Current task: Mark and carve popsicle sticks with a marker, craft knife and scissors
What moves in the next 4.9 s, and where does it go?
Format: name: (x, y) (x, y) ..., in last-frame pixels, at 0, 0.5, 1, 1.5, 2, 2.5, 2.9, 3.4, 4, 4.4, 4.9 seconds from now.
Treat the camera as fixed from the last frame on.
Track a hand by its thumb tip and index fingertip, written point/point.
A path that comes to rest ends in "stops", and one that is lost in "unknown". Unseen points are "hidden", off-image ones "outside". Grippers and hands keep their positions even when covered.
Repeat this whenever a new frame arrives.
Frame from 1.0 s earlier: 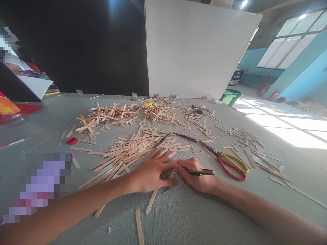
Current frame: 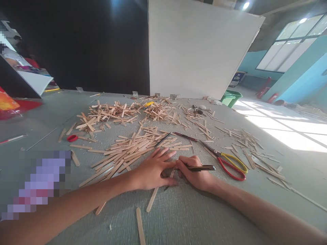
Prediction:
marked popsicle stick with a carved slot: (173, 173) (171, 171) (173, 165) (173, 174) (173, 174) (173, 175) (173, 174) (172, 169) (173, 172) stops
left hand: (177, 186)/(181, 167) (170, 168)/(179, 161) (170, 170)/(169, 173) (175, 188)/(182, 165) (175, 187)/(180, 167) (177, 187)/(180, 169) (176, 183)/(179, 171) (175, 180)/(180, 163) (175, 184)/(179, 168) stops
right hand: (176, 161)/(183, 174) (178, 158)/(185, 171) (181, 155)/(184, 168) (176, 160)/(182, 173) (176, 162)/(182, 174) (175, 162)/(182, 173) (176, 163)/(184, 175) (177, 165)/(185, 176) (176, 163)/(182, 173) stops

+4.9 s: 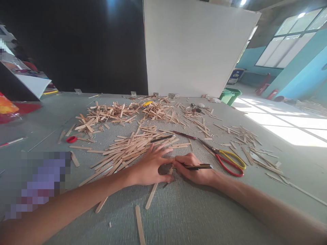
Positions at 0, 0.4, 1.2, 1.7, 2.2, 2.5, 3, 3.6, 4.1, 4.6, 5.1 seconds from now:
slim craft knife: (195, 167) (196, 165) (196, 165) (195, 165) (195, 166) (195, 166) (195, 166) (196, 169) (205, 150) (198, 130) (215, 128)
marked popsicle stick with a carved slot: (171, 170) (172, 170) (172, 171) (171, 171) (171, 170) (171, 170) (172, 170) (173, 170) (174, 163) (170, 180) (171, 144)
left hand: (174, 182)/(178, 166) (174, 182)/(178, 167) (174, 183)/(178, 168) (174, 183)/(178, 167) (173, 181)/(177, 167) (173, 182)/(176, 168) (174, 182)/(177, 168) (176, 182)/(179, 166) (165, 166)/(164, 170) (165, 190)/(160, 181) (171, 156)/(173, 142)
right hand: (173, 163)/(182, 173) (173, 162)/(182, 172) (173, 162)/(181, 172) (173, 162)/(181, 172) (173, 162)/(182, 171) (173, 163)/(182, 172) (174, 162)/(183, 171) (174, 166)/(181, 175) (184, 152)/(184, 151) (202, 128)/(194, 109) (222, 125)/(210, 143)

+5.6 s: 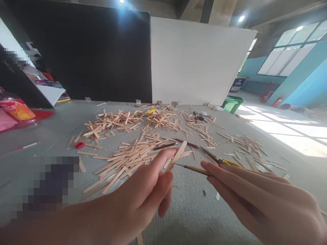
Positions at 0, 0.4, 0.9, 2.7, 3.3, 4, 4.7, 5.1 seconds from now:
slim craft knife: (200, 171) (198, 171) (195, 179) (201, 174) (192, 171) (186, 174) (190, 167) (176, 169)
marked popsicle stick with a carved slot: (176, 157) (176, 157) (176, 161) hidden (175, 155) (176, 160) (169, 149) (166, 161)
left hand: (176, 172)/(178, 157) (174, 171)/(176, 151) (176, 179)/(177, 156) unknown
right hand: (222, 182)/(203, 166) (219, 180)/(203, 165) (220, 198)/(198, 176) (202, 174)/(188, 172) (221, 199)/(200, 167) (214, 197)/(192, 171) (221, 183)/(196, 174) (195, 174)/(184, 176)

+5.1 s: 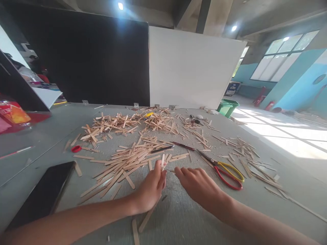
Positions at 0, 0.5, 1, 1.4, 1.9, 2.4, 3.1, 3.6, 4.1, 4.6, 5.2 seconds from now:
slim craft knife: (173, 171) (173, 172) (172, 174) (173, 173) (172, 176) (171, 176) (171, 177) (170, 175) (173, 180) (171, 183) (172, 178)
marked popsicle stick with a carved slot: (163, 163) (163, 164) (165, 164) (165, 164) (164, 164) (165, 164) (166, 170) (165, 168) (166, 170) (167, 172) (167, 168)
left hand: (169, 169)/(169, 170) (169, 172)/(168, 162) (172, 175)/(170, 162) (169, 174)/(171, 167) (170, 178)/(170, 168) (171, 179)/(169, 162) stops
right hand: (191, 176)/(181, 178) (193, 178)/(184, 183) (190, 182)/(176, 177) (188, 173)/(179, 172) (184, 177)/(180, 180) (184, 178)/(180, 182) (188, 182)/(182, 187) (187, 178)/(181, 184) (185, 183)/(178, 185) (186, 187)/(178, 188) (185, 181)/(178, 182)

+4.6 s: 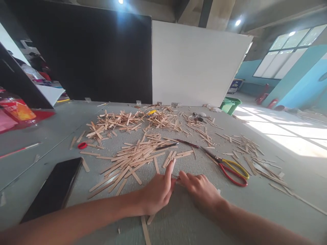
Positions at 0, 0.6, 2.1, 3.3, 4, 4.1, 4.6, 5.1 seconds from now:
slim craft knife: (177, 178) (178, 173) (212, 161) (200, 169) (178, 169) (176, 168) (179, 170) (172, 164)
marked popsicle stick with a carved slot: (173, 167) (174, 164) (179, 148) (184, 160) (173, 162) (171, 160) (173, 163) (167, 159)
left hand: (177, 181)/(177, 160) (179, 178)/(178, 158) (181, 158)/(183, 167) (187, 179)/(185, 150) (175, 171)/(175, 162) (173, 171)/(174, 161) (174, 174)/(175, 162) (169, 167)/(169, 159)
right hand: (192, 182)/(184, 182) (190, 176)/(184, 177) (210, 164)/(197, 151) (225, 190)/(204, 160) (196, 172)/(189, 177) (193, 171)/(186, 174) (192, 172)/(186, 173) (184, 166)/(180, 167)

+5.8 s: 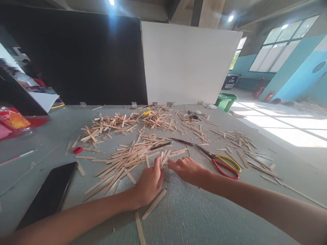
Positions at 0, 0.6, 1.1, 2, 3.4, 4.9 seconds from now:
marked popsicle stick with a carved slot: (162, 161) (162, 161) (163, 163) (162, 162) (149, 147) (165, 149)
left hand: (162, 168)/(164, 160) (162, 169)/(163, 161) (163, 171)/(164, 162) (162, 171)/(164, 162) (149, 153)/(152, 150) (163, 163)/(168, 156)
right hand: (177, 167)/(173, 168) (177, 167)/(173, 168) (177, 170)/(174, 172) (177, 170)/(174, 171) (193, 148)/(192, 149) (192, 154)/(190, 152)

